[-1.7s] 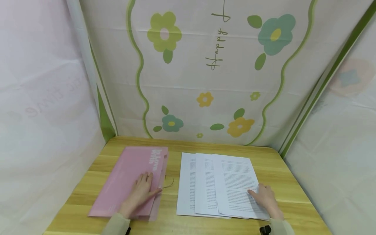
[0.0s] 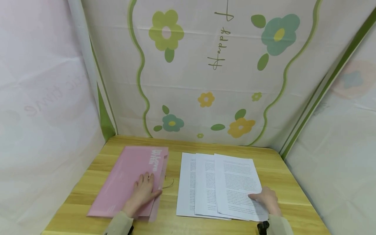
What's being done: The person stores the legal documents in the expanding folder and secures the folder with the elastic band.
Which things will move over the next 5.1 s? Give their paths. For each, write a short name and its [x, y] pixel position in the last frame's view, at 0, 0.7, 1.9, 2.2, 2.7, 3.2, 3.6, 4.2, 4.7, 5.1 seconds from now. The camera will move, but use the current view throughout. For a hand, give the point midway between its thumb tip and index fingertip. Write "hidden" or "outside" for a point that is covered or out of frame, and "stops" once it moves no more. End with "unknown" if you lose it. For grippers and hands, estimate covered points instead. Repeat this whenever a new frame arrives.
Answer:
sheaf of printed documents: [238, 187] [238, 187] [237, 185] [237, 184] [236, 182] [234, 179] [231, 178] [226, 177] [220, 177] [215, 175]
left hand: [155, 184] [155, 184] [152, 183] [151, 182] [152, 187] [151, 186] [149, 182] [147, 181] [145, 180] [145, 177]
right hand: [258, 198] [261, 195] [262, 193] [262, 194] [261, 192] [259, 190] [255, 191] [249, 189] [243, 188] [237, 187]

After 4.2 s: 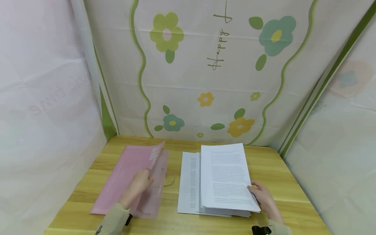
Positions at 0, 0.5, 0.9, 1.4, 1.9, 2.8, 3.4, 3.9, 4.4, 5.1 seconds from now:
sheaf of printed documents: [226, 176] [220, 175] [215, 173] [209, 172] [204, 171] [191, 171] [187, 171] [181, 171] [176, 172] [171, 174]
left hand: [149, 179] [147, 178] [146, 175] [146, 175] [145, 175] stops
right hand: [249, 187] [242, 185] [237, 184] [231, 183] [225, 181] [212, 180] [208, 179] [202, 178] [197, 178] [192, 179]

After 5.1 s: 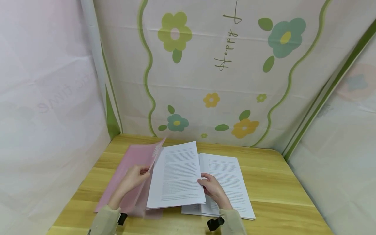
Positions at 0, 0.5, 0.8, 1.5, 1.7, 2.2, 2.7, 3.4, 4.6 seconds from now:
sheaf of printed documents: [176, 174] [174, 174] [172, 175] [169, 176] [168, 176] [166, 176] [166, 177] [166, 178] [164, 175]
right hand: [197, 180] [194, 179] [193, 180] [188, 181] [187, 181] [187, 181] [187, 180] [187, 182] [181, 180]

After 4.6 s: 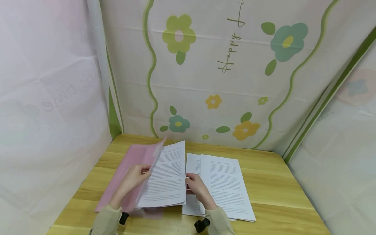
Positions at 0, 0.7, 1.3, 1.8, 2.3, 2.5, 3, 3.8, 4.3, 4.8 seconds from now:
right hand: [182, 181] [180, 179] [180, 178] [175, 180] [174, 180] [175, 182] [176, 189] [174, 185] [172, 181] [170, 181]

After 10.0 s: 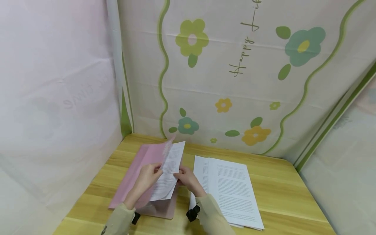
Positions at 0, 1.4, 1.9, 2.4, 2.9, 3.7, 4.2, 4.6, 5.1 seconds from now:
right hand: [172, 173] [168, 174] [167, 176] [166, 174] [166, 173] [196, 174] [223, 181] [244, 189] [251, 199]

